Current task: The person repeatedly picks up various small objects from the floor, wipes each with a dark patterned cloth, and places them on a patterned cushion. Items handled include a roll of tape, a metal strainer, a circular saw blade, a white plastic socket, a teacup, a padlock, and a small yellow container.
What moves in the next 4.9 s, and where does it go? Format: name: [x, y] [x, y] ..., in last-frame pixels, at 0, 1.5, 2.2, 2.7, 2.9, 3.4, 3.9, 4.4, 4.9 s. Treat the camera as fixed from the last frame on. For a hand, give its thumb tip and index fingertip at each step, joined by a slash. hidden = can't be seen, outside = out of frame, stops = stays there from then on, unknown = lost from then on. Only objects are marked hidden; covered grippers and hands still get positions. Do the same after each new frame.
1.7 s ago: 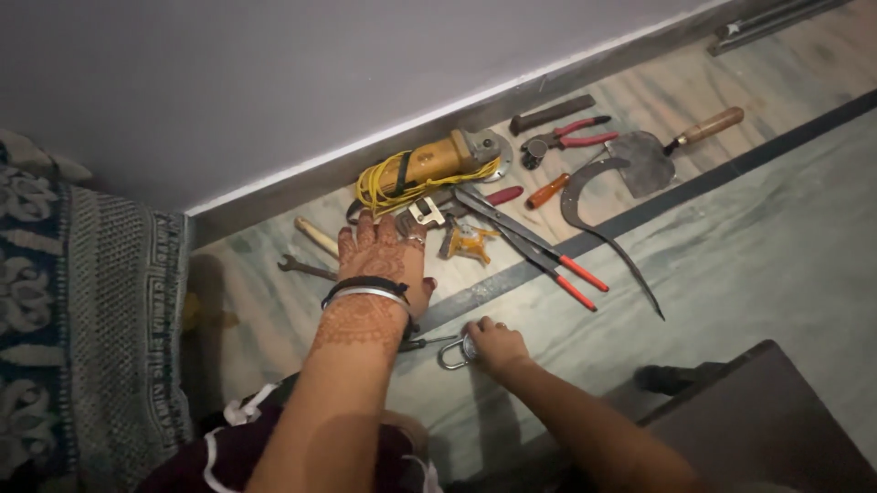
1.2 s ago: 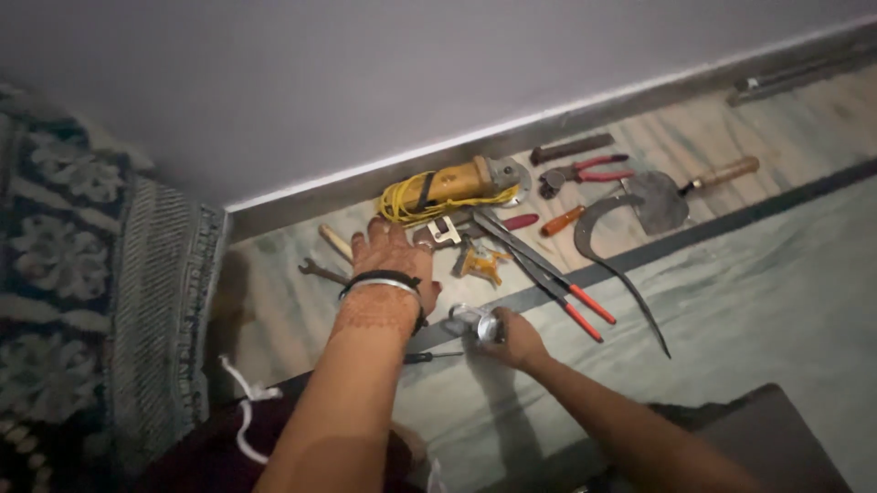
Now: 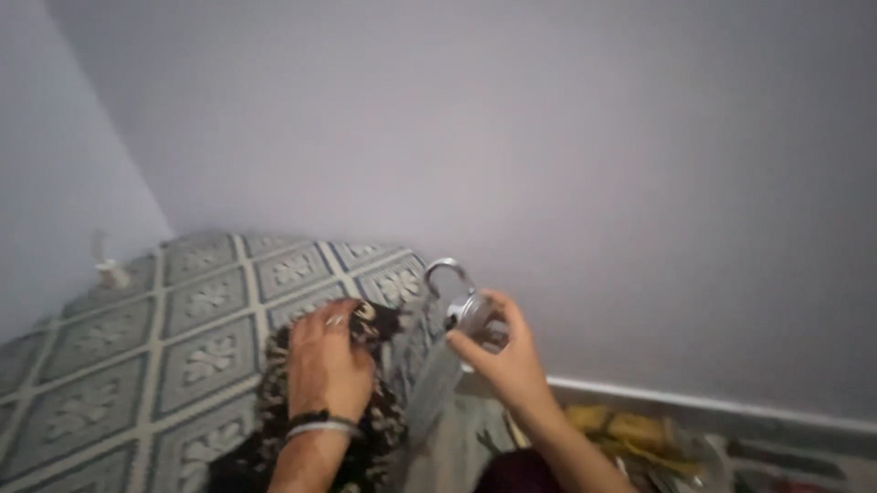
round silver padlock: [465, 308] [393, 302] [368, 303] [370, 302] [360, 306] [365, 297] [347, 311] [337, 318] [355, 301]
dark patterned cloth: [354, 404] [371, 417] [355, 417] [355, 426] [345, 430] [341, 422] [325, 418] [325, 424] [316, 427]
left hand: [359, 340]/[352, 303] [373, 326]/[370, 312] [341, 325]/[336, 296] [338, 334]/[338, 323] [324, 331]/[313, 322] [287, 344]/[278, 339] [277, 320]/[266, 308] [318, 339]/[321, 300] [285, 352]/[311, 318]
right hand: [453, 337]/[479, 293] [362, 319]/[400, 276] [347, 330]/[364, 274] [342, 327]/[367, 275] [334, 331]/[359, 279] [349, 309]/[383, 279] [326, 340]/[348, 284] [323, 352]/[356, 261] [341, 326]/[384, 265]

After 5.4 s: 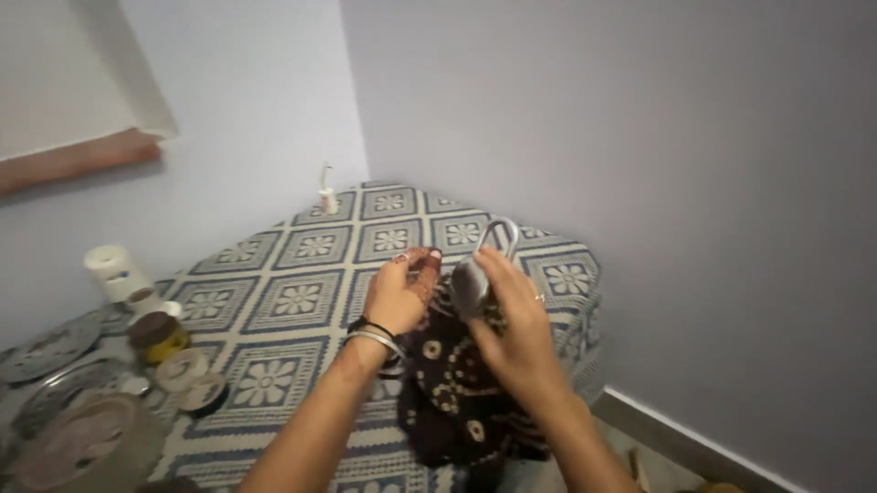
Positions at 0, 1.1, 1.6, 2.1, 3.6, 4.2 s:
round silver padlock: [473, 281] [264, 405] [268, 411] [265, 423] [263, 432] hidden
dark patterned cloth: [459, 383] [494, 349] stops
left hand: [439, 260]/[436, 260] [259, 341]/[282, 350] [251, 365]/[267, 365] [244, 393]/[249, 370] [469, 312]/[456, 266] [754, 362]/[749, 325]
right hand: [474, 319]/[479, 253] [263, 466]/[269, 376] [268, 461]/[290, 381] [267, 468]/[295, 388] [501, 350]/[521, 295] [794, 441]/[805, 425]

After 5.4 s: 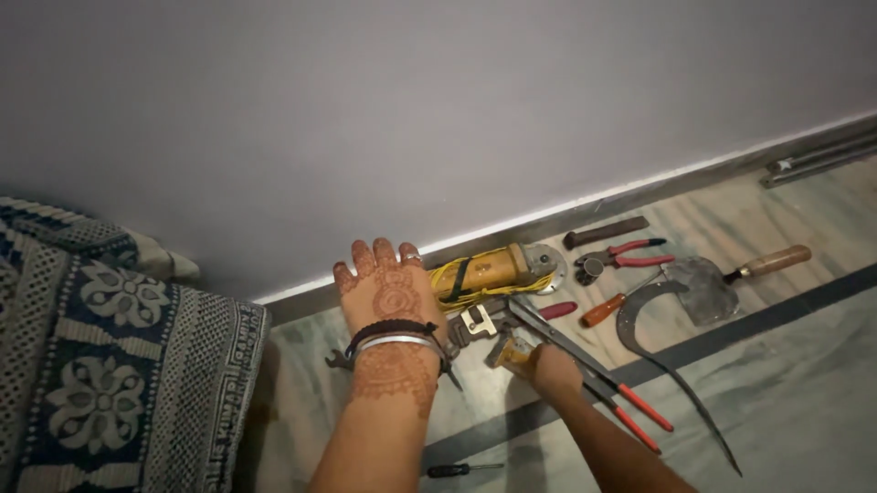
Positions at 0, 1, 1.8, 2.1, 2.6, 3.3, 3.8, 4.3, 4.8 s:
small yellow and white package: [511, 353] [396, 320] outside outside outside outside outside outside hidden
left hand: [417, 287]/[399, 249] [327, 362]/[296, 285] outside outside unknown
right hand: [521, 370]/[533, 364] [421, 301]/[413, 309] outside outside outside outside outside outside outside

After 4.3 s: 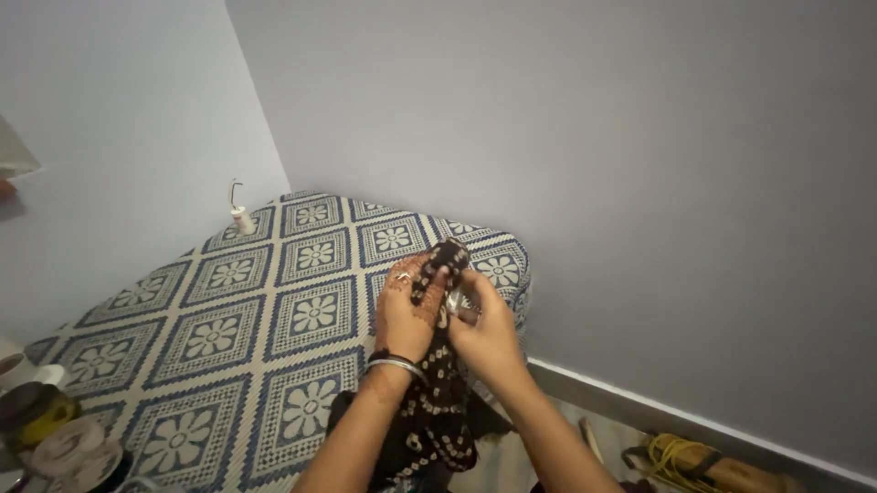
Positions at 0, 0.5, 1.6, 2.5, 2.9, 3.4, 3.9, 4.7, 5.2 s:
dark patterned cloth: [428, 383] [422, 378] [385, 387] [408, 369] stops
small yellow and white package: [459, 301] [430, 290] [397, 313] outside outside outside outside hidden hidden
left hand: [444, 272]/[432, 260] [382, 255]/[379, 258] [333, 268]/[354, 280] outside outside outside outside [586, 389]/[565, 325] [763, 384]/[749, 350]
right hand: [447, 310]/[454, 273] [432, 309]/[435, 271] [414, 321]/[415, 285] [233, 488]/[229, 479] outside outside outside/[225, 472] [655, 349]/[638, 312] [867, 399]/[847, 380]

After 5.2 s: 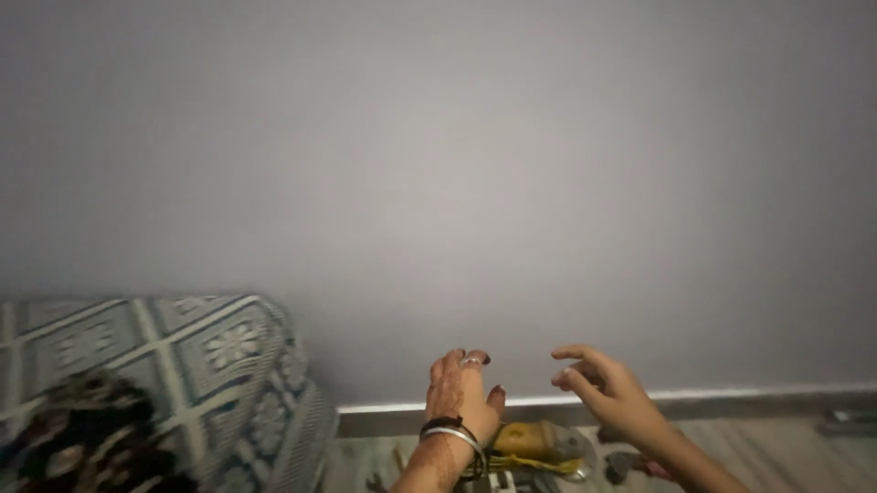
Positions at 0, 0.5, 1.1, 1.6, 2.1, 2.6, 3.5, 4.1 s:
dark patterned cloth: [89, 438] [89, 438] [89, 438] [89, 438] [89, 438] [89, 438] outside [192, 487]
small black patterned cup: [619, 467] [619, 467] [649, 454] [653, 456] [586, 398] [507, 349] [327, 328] [309, 331]
left hand: [496, 392]/[483, 360] [545, 377]/[541, 348] [597, 375]/[594, 350] [591, 380]/[585, 355] [575, 374]/[569, 354] [504, 348]/[493, 335] [158, 395]/[68, 414] [253, 317]/[252, 314]
right hand: [565, 373]/[554, 358] [626, 438]/[621, 441] [647, 479]/[653, 450] [656, 466]/[654, 458] [597, 394]/[598, 392] [527, 343]/[523, 341] [305, 346]/[319, 315] [271, 345]/[281, 316]

